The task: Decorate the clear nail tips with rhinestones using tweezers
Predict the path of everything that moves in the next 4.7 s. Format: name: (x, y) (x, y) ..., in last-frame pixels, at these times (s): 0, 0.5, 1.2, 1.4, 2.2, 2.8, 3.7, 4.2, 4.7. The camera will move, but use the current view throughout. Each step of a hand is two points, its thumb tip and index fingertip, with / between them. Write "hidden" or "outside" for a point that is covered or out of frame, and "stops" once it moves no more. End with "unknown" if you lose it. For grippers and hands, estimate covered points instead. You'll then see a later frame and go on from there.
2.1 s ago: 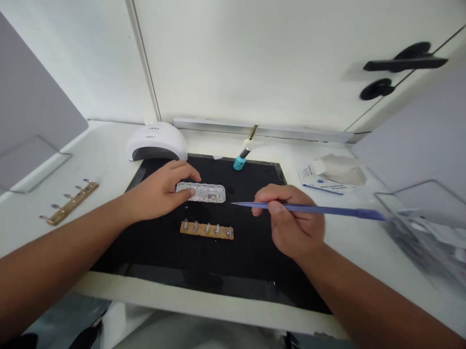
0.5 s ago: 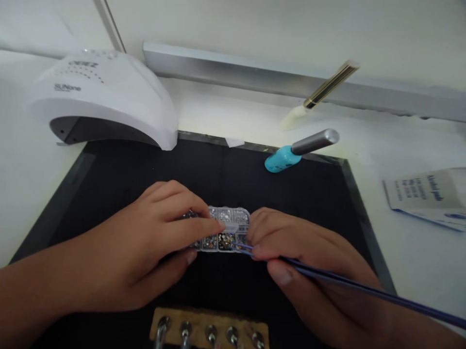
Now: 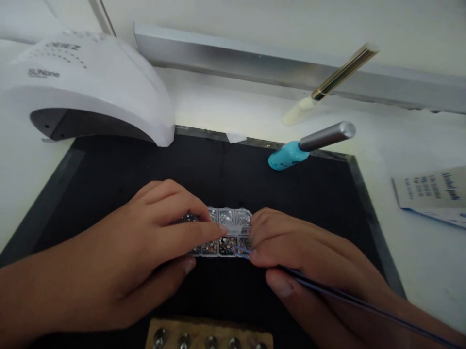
blue tweezers: (342, 299) (344, 303) (352, 305) (369, 309) hidden hidden hidden hidden hidden
wooden stand with clear nail tips: (210, 338) (210, 338) (210, 338) (210, 338) (210, 338) (205, 340) (206, 334) (206, 335) (203, 348)
right hand: (260, 267)/(250, 269) (259, 269)/(250, 276) (264, 270)/(253, 276) (273, 274)/(261, 286) unknown

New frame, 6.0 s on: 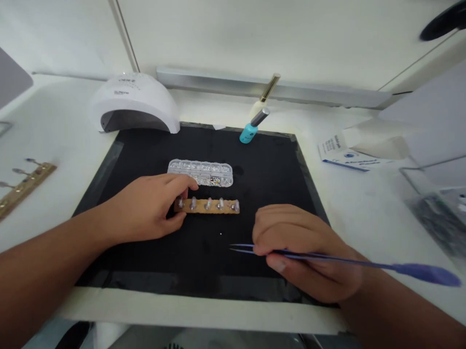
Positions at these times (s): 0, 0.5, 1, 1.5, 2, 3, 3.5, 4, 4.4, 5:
blue tweezers: (339, 261) (303, 257) (299, 261) (302, 254) (319, 203) (306, 269) (316, 246) (303, 256) (310, 255) (306, 278)
wooden stand with clear nail tips: (208, 206) (207, 206) (207, 206) (207, 206) (211, 212) (214, 218) stops
tiny rhinestone: (221, 234) (221, 234) (224, 235) (222, 234) (232, 221) (232, 216) (229, 214) hidden hidden hidden
left hand: (180, 208)/(193, 193) (181, 208)/(192, 195) (182, 207)/(193, 194) (182, 207)/(194, 193) (185, 211)/(198, 202) (187, 216)/(201, 206) (184, 220)/(203, 207) (187, 219)/(204, 205) (187, 219)/(203, 205) (186, 221)/(202, 208)
right hand: (269, 253)/(259, 259) (249, 242)/(243, 247) (245, 244)/(240, 248) (250, 241)/(243, 246) (277, 206)/(262, 212) (267, 241)/(259, 245) (276, 235)/(258, 234) (267, 239)/(252, 240) (269, 237)/(258, 237) (263, 242)/(257, 246)

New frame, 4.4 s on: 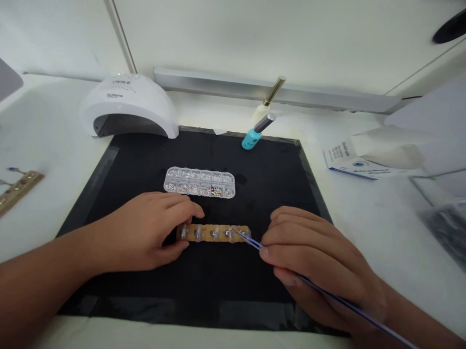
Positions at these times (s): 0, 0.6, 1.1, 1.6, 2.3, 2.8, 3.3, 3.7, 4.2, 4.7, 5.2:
blue tweezers: (328, 295) (323, 322) (338, 230) (306, 233) (306, 237) (307, 237) (306, 237) (305, 236) (317, 242) (307, 298) (299, 282)
wooden stand with clear nail tips: (214, 233) (214, 235) (209, 238) (208, 246) (208, 246) (208, 246) (208, 246) (208, 245) (208, 245) (204, 236) (203, 234)
tiny rhinestone: hidden hidden (224, 222) (224, 222) (224, 222) (224, 222) (224, 222) (223, 223) (225, 222) (224, 245) (222, 234)
left hand: (183, 234)/(201, 219) (182, 236)/(200, 222) (178, 236)/(199, 224) (176, 238)/(199, 229) (176, 238)/(199, 228) (176, 239)/(199, 229) (177, 237)/(200, 228) (177, 237)/(200, 228) (178, 236)/(201, 228) (175, 232)/(196, 218) (176, 230)/(195, 218)
right hand: (276, 265)/(263, 264) (269, 270)/(262, 273) (283, 230)/(269, 228) (254, 225)/(245, 227) (251, 228)/(242, 230) (252, 228)/(242, 230) (251, 228)/(241, 230) (248, 229)/(240, 230) (256, 230)/(247, 233) (262, 301)/(252, 281) (264, 263)/(250, 261)

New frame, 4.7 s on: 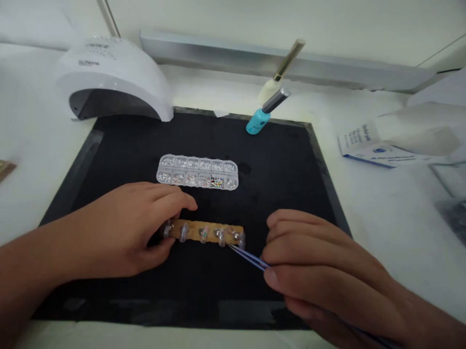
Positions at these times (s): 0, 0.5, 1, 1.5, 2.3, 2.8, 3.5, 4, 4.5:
blue tweezers: (331, 315) (323, 298) (322, 292) (325, 292) (324, 289) (325, 285) (326, 279) stops
tiny rhinestone: (227, 244) (224, 234) hidden hidden hidden hidden hidden hidden hidden
right hand: (274, 316)/(259, 287) (277, 271)/(258, 266) (282, 277)/(258, 265) (284, 277)/(260, 264) (286, 275)/(259, 267) (285, 274)/(258, 264) (281, 264)/(258, 253) (286, 267)/(260, 257) (280, 263)/(258, 251)

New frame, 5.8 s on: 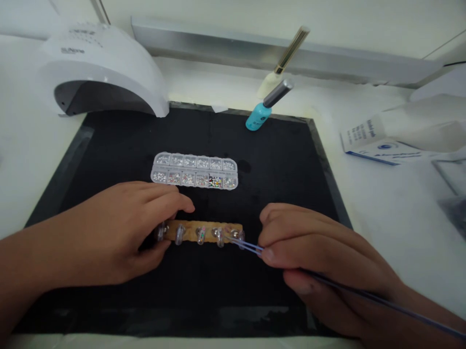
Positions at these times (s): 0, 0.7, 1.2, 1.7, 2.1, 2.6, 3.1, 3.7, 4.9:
blue tweezers: (339, 287) (339, 286) (340, 285) (338, 285) (340, 284) (344, 283) (402, 198) hidden (330, 177)
left hand: (169, 226)/(193, 215) (169, 228)/(193, 215) (169, 228)/(192, 215) (170, 228)/(193, 215) (169, 228)/(193, 215) (167, 227)/(192, 216) (165, 231)/(192, 214) (172, 231)/(190, 189) (223, 159)/(230, 162)
right hand: (288, 275)/(260, 263) (287, 273)/(261, 259) (279, 268)/(259, 263) (274, 267)/(255, 264) (273, 266)/(256, 266) (283, 268)/(260, 260) (327, 195)/(304, 199) unknown

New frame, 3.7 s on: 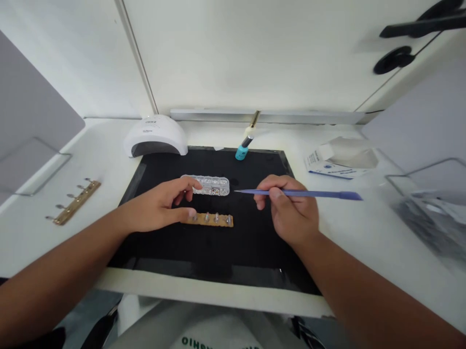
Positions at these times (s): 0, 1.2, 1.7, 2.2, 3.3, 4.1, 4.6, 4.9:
blue tweezers: (299, 193) (265, 182) (255, 180) (251, 180) (252, 183) (256, 184) (255, 182) (252, 182)
left hand: (192, 209)/(201, 191) (219, 178)/(223, 180) (219, 180)/(221, 183) stops
right hand: (270, 187)/(260, 190) (236, 190)/(230, 185) (231, 186)/(227, 186) stops

